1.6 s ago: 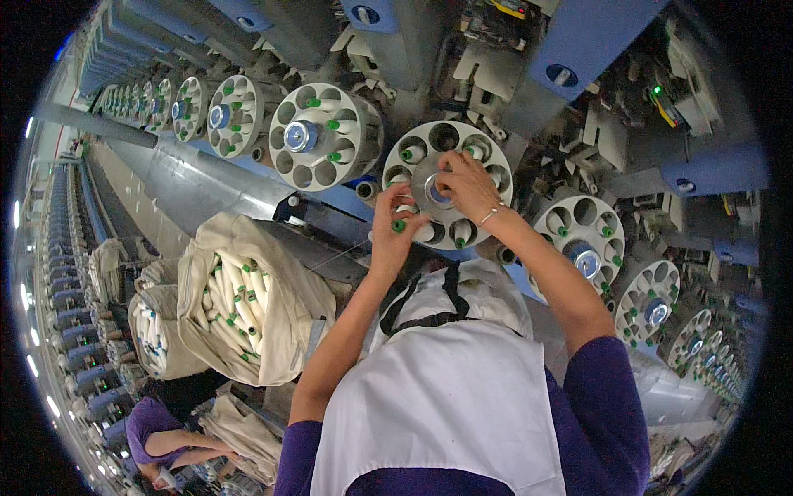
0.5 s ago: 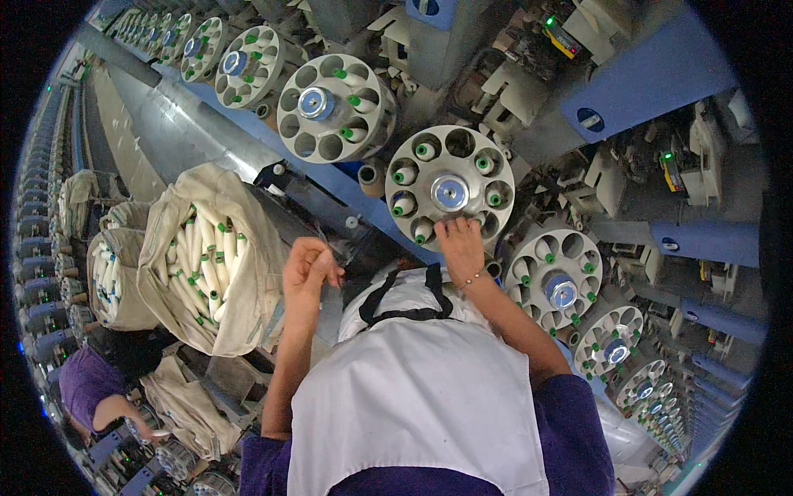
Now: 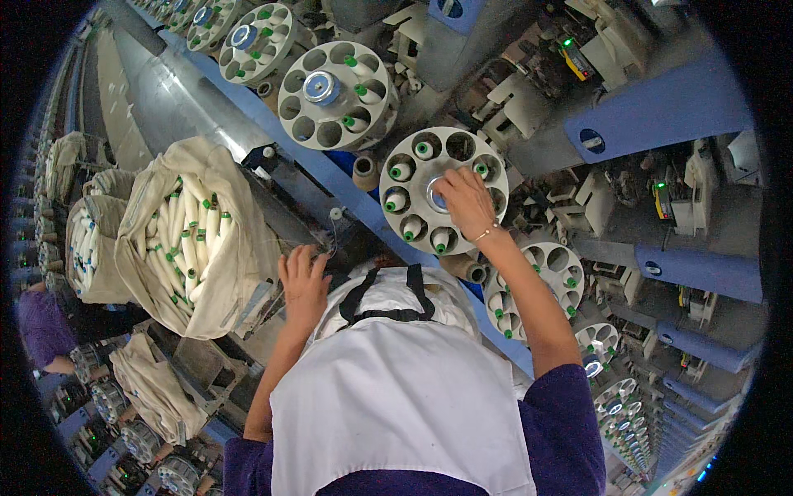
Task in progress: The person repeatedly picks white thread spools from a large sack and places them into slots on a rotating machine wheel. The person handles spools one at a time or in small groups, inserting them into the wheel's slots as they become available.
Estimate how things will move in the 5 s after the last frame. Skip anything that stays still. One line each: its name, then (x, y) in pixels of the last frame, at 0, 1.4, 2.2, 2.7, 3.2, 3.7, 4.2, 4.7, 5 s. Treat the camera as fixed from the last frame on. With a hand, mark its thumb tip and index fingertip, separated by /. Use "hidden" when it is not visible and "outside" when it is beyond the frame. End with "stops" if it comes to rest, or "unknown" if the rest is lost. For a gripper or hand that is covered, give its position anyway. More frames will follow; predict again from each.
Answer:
bunch of white thread spools with green tips: hidden (184, 264) (185, 203) (207, 199) (193, 206) (187, 200) (167, 185) (150, 149) (138, 157)
white thread spool with green tip: hidden hidden hidden hidden hidden hidden (224, 143) (242, 109) (283, 102)
left hand: (322, 277)/(320, 254) (192, 302)/(199, 297) (211, 202)/(211, 197) (231, 202)/(235, 196) (218, 211)/(222, 207) (210, 215)/(212, 211) (184, 203)/(193, 192) (127, 150)/(136, 146) (107, 150)/(112, 147)
right hand: (451, 190)/(445, 179) (231, 235)/(225, 234) (226, 173)/(220, 170) (232, 158)/(228, 158) (233, 175)/(222, 174) (236, 176)/(231, 172) (213, 160)/(218, 146) (248, 89)/(238, 110) (265, 111)/(272, 110)

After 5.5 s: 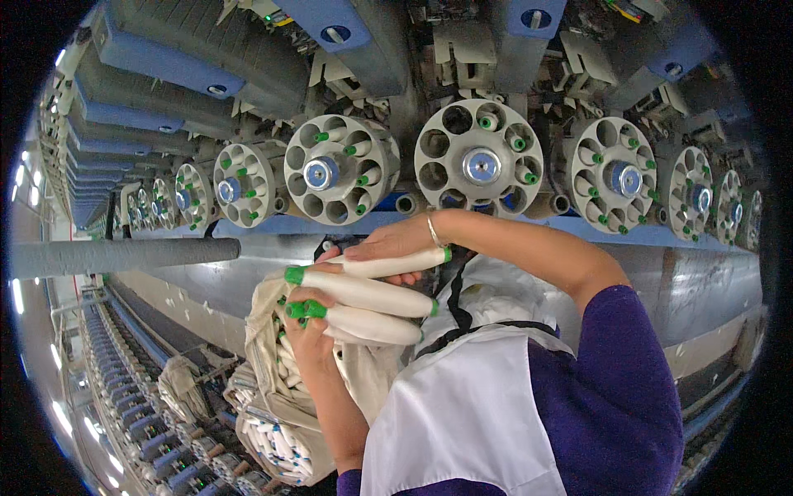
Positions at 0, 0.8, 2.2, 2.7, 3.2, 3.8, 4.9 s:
bunch of white thread spools with green tips: (362, 305) (405, 227) (407, 252) (423, 218) (407, 242) (415, 260) (448, 223)
white thread spool with green tip: hidden hidden hidden hidden hidden (477, 197) (548, 214)
left hand: (319, 315)/(322, 299) (390, 226)/(384, 216) (357, 241)/(353, 234) (421, 213)/(406, 206) (363, 213)/(361, 212) (409, 221)/(396, 198) (426, 188)/(420, 191)
right hand: (352, 259)/(374, 282) (475, 167)/(471, 158) (474, 177)/(469, 182) (486, 183)/(485, 191) (453, 196)/(449, 170) (472, 212)/(467, 185) (541, 205)/(537, 201)

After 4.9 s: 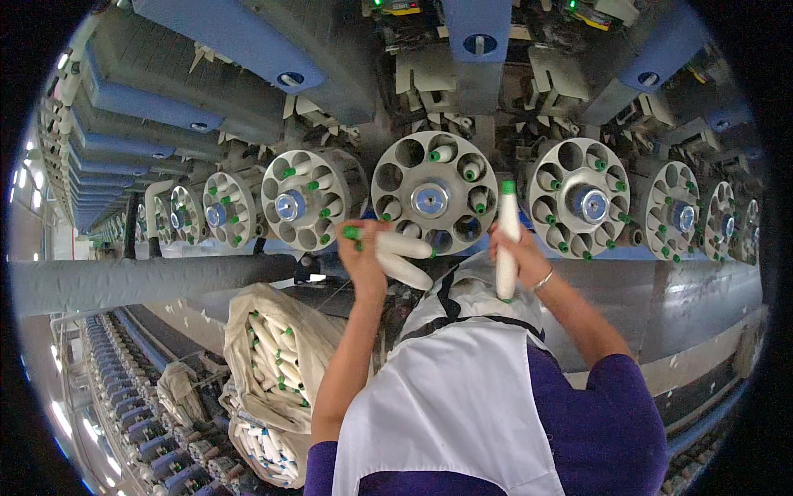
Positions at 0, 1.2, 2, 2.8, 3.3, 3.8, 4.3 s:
bunch of white thread spools with green tips: (394, 255) (395, 244) (380, 258) (338, 252) (346, 235) (349, 226) (341, 207)
white thread spool with green tip: (507, 241) (466, 230) stops
left hand: (372, 223)/(369, 226) (349, 218)/(351, 216) (342, 212)/(346, 204) (314, 255)/(326, 245) (314, 252)/(318, 244) (321, 241)/(322, 232) (310, 214)/(315, 207)
right hand: (493, 235)/(492, 229) (503, 179)/(500, 203) (437, 175)/(447, 190) (375, 249)/(357, 227) (392, 232)/(392, 230) (494, 211)/(492, 207) (517, 160)/(513, 167)

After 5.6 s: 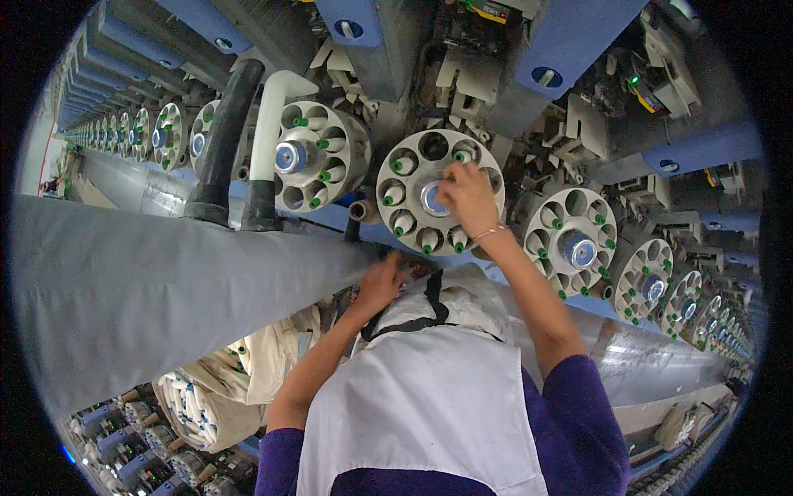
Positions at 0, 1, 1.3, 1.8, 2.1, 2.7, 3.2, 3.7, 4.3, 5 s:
left hand: (401, 272)/(397, 261) (362, 222)/(377, 235) (377, 230)/(390, 241) (357, 244)/(377, 252) (414, 265)/(417, 272) (454, 331)/(466, 317) (413, 381)/(425, 375) (392, 378)/(397, 372) (434, 250)/(443, 240) (420, 167)/(420, 163)
right hand: (443, 200)/(446, 190) (453, 249)/(458, 242) (454, 229)/(456, 231) (417, 264)/(412, 274) (415, 181)/(417, 192) (528, 190)/(528, 179) (422, 327)/(423, 325) (388, 335)/(387, 325) (423, 300)/(421, 292) (483, 269)/(493, 258)

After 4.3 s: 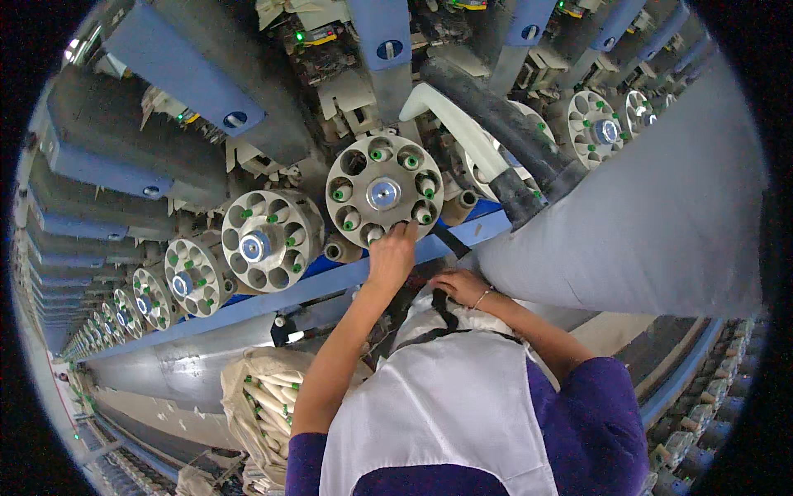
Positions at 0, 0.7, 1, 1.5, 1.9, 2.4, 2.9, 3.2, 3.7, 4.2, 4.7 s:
white thread spool with green tip: (421, 213) (421, 213) (421, 213) (421, 213) (421, 213) (421, 213) (421, 205) (408, 208) (387, 236) (398, 225) (419, 206)
left hand: (409, 239)/(410, 226) (349, 183)/(348, 181) (385, 231)/(385, 215) (400, 235)/(397, 214) (335, 218)/(317, 205) (403, 241)/(402, 226) (422, 240)/(428, 218) (391, 242)/(386, 229) (381, 255)/(372, 249) (398, 240)/(402, 237) (376, 191)/(376, 186)
right hand: (435, 287)/(429, 283) (458, 225)/(459, 210) (427, 212)/(425, 192) (379, 241)/(380, 234) (442, 234)/(437, 212) (440, 235)/(424, 214) (451, 231)/(446, 213) (431, 217)/(426, 208) (407, 250)/(386, 228) (410, 243)/(391, 223) (441, 205)/(432, 189)

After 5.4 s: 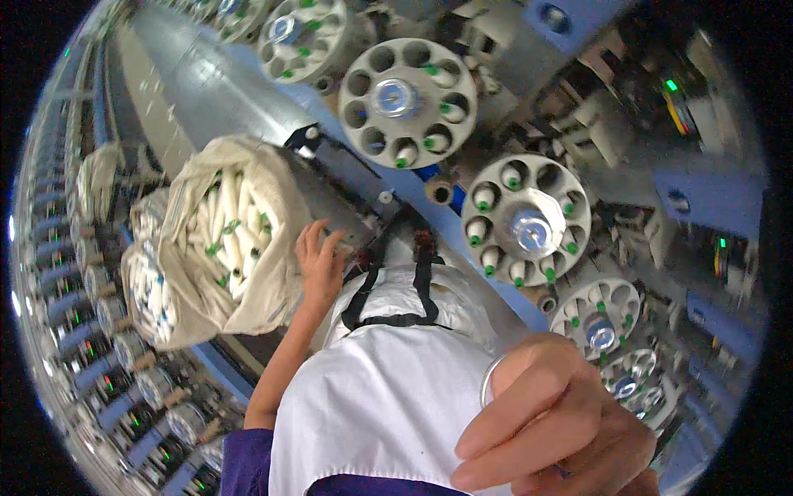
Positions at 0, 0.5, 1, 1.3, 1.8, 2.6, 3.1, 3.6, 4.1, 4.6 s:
bunch of white thread spools with green tips: hidden hidden hidden (244, 176) (181, 229) (192, 222) (178, 220) (217, 195) (190, 218) (224, 139)
white thread spool with green tip: hidden hidden hidden hidden (256, 228) (272, 192) (311, 177) (344, 175) (328, 162) (341, 129)
left hand: (341, 254)/(342, 235) (287, 252)/(284, 234) (232, 221)/(224, 207) (246, 189)/(236, 171) (205, 237)/(208, 226) (205, 219)/(203, 204) (192, 211)/(185, 198) (222, 199)/(218, 183) (204, 208)/(201, 191) (226, 143)/(229, 126)

